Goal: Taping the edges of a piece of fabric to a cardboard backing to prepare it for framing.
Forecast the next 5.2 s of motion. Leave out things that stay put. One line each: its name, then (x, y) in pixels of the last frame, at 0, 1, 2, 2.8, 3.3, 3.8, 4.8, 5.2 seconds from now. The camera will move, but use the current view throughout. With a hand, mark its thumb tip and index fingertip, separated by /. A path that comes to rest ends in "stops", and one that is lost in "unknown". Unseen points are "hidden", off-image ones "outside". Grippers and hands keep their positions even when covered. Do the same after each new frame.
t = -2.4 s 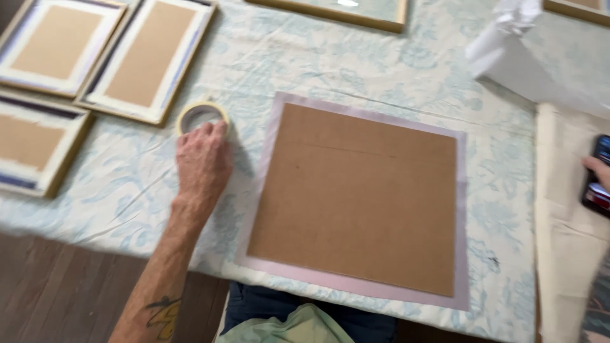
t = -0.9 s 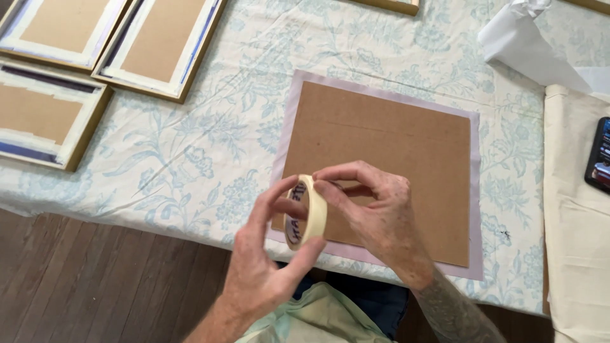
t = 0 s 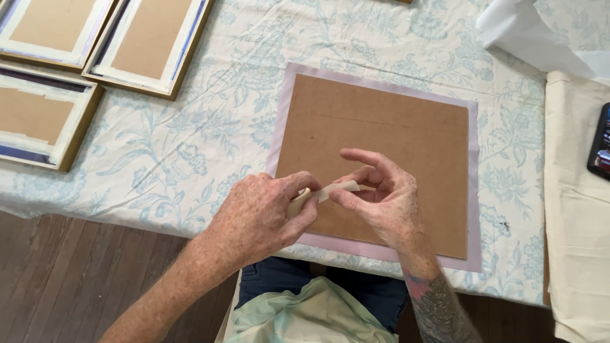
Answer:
roll of masking tape: (297, 204) (302, 196) (211, 155) (213, 164) stops
short strip of masking tape: (339, 189) (347, 193) hidden (376, 279) (376, 280) (376, 275) (418, 272) (480, 261)
left hand: (313, 201)/(313, 193) (323, 193)/(316, 190) (247, 163)/(244, 157) (376, 283)/(367, 269) (363, 273)/(367, 277) (362, 269)/(364, 267) (323, 234)/(316, 208) (280, 221)/(271, 195)
right hand: (333, 192)/(340, 159) (327, 196)/(326, 187) (324, 303)/(308, 291) (380, 281)/(381, 279) (382, 283)/(382, 281) (381, 280)/(381, 277) (420, 273)/(423, 271) (485, 265)/(484, 261)

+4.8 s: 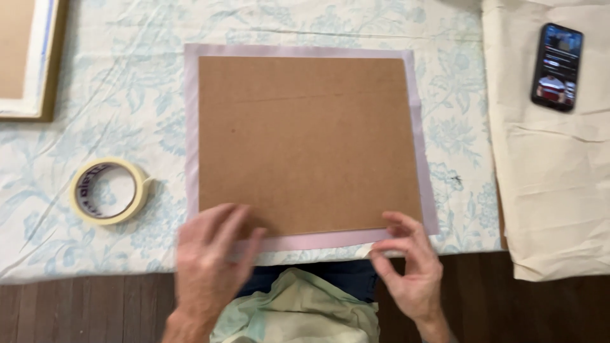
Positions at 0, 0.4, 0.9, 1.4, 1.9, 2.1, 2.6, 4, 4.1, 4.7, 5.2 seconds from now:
short strip of masking tape: (371, 252) (433, 224) (439, 222) (437, 225) (432, 226) (431, 227) (426, 226) (336, 259) (325, 260) (322, 255) (320, 252)
left hand: (264, 236)/(248, 210) (212, 232)/(194, 207) (194, 232)/(189, 212) (189, 228)/(188, 216) (189, 227)/(187, 216) (189, 227)/(187, 216) (189, 228)/(188, 216) (288, 249)/(287, 246) (281, 244)/(286, 245) (290, 243)/(292, 244) (300, 239)/(288, 247)
right hand: (373, 252)/(375, 250) (439, 227)/(437, 224) (445, 225)/(443, 223) (443, 227)/(442, 226) (439, 228)/(438, 226) (436, 229)/(437, 227) (435, 229)/(434, 228) (347, 264)/(350, 260) (333, 263)/(334, 260) (334, 258)/(324, 257) (332, 256)/(323, 253)

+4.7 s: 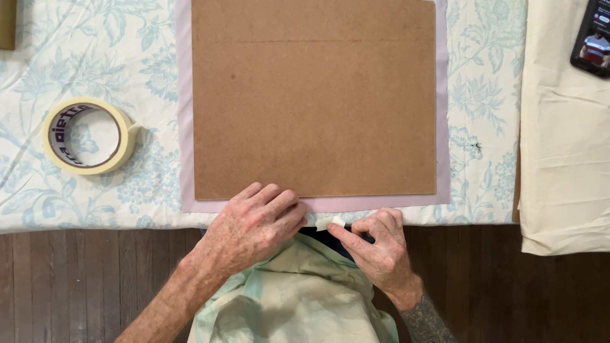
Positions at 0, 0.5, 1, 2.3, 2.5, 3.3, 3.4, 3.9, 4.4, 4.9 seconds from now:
short strip of masking tape: (329, 223) (326, 220) (325, 218) (328, 218) (333, 217) (333, 217) (333, 217) (334, 214) (334, 195) (332, 185)
left hand: (295, 209)/(297, 210) (307, 205)/(293, 212) (301, 205)/(294, 211) (317, 221)/(316, 207) (320, 225)/(315, 208) (319, 214)/(314, 211) (322, 215)/(312, 214) (317, 210)/(318, 210) (327, 198)/(320, 196) (320, 185)/(312, 185)
right hand: (340, 226)/(331, 225) (338, 224)/(329, 220) (340, 220)/(329, 216) (342, 223)/(333, 219) (345, 226)/(339, 212) (340, 222)/(342, 206) (339, 220)/(342, 208) (344, 211)/(346, 207) (343, 197)/(344, 194) (340, 189)/(349, 187)

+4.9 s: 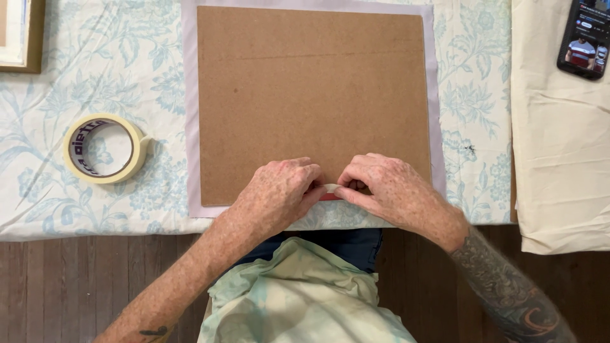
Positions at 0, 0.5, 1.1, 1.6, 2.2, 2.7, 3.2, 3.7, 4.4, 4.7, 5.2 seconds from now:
left hand: (320, 189)/(312, 189) (318, 188)/(308, 188) (320, 188)/(308, 188) (318, 188)/(313, 183) (316, 189)/(318, 176) (315, 187)/(311, 170) (312, 186)/(300, 171) (319, 193)/(299, 170) (306, 179)/(297, 168) (190, 157)/(177, 135) (144, 180)/(132, 132)
right hand: (339, 192)/(347, 190) (338, 191)/(352, 191) (330, 190)/(344, 195) (328, 190)/(349, 193) (327, 192)/(353, 194) (325, 193)/(353, 193) (342, 186)/(366, 186) (337, 193)/(366, 187) (345, 185)/(365, 184) (270, 156)/(258, 137) (144, 145)/(128, 119)

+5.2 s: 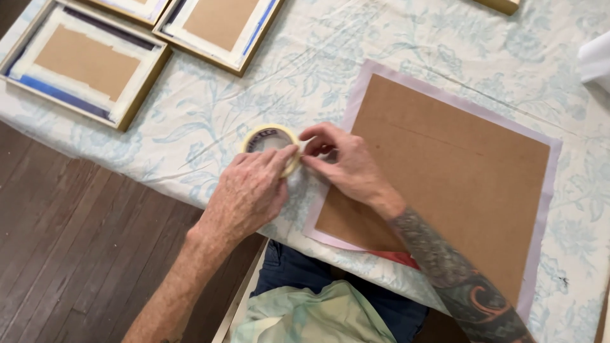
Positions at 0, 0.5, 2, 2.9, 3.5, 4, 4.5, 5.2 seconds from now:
roll of masking tape: (271, 151) (299, 169) (248, 121) (241, 127) stops
short strip of masking tape: hidden (345, 178) (433, 128) (521, 69) (480, 83) (468, 91) stops
left hand: (282, 188)/(295, 148) (322, 183)/(327, 174) (287, 130)/(289, 99) (507, 74)/(495, 76) (468, 89)/(464, 88) (448, 97)/(446, 96) (444, 106)/(443, 102) (447, 104)/(450, 96)
right hand: (299, 162)/(298, 138) (351, 185)/(353, 160) (423, 137)/(422, 124) (531, 82)/(537, 59) (489, 78)/(487, 78) (483, 88)/(483, 88) (482, 94)/(481, 92) (480, 97)/(479, 96)

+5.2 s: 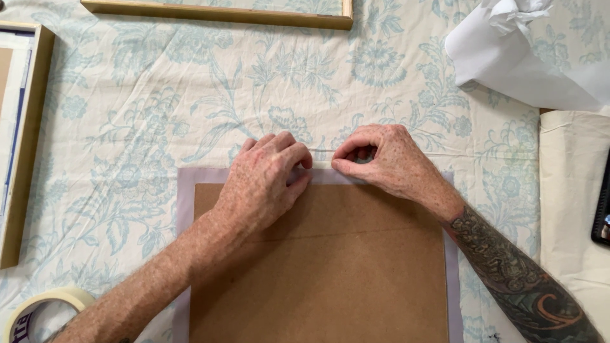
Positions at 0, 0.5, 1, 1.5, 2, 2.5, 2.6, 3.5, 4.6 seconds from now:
short strip of masking tape: (322, 164) (323, 165) (324, 165) (325, 165) (325, 165) (325, 168) (324, 171) (327, 195) (326, 198)
left hand: (306, 178)/(305, 170) (322, 203)/(319, 195) (328, 210)/(332, 186) (327, 209)/(329, 185) (326, 215)/(320, 181) (316, 185)/(318, 160) (317, 185)/(319, 166) (318, 194)/(310, 197) (312, 199)/(308, 199)
right hand: (335, 165)/(336, 162) (337, 165)/(337, 161) (337, 165)/(336, 162) (346, 183)/(340, 174) (353, 184)/(348, 170) (332, 181)/(333, 169) (332, 183)/(328, 174) (336, 195)/(336, 192) (336, 197)/(336, 193)

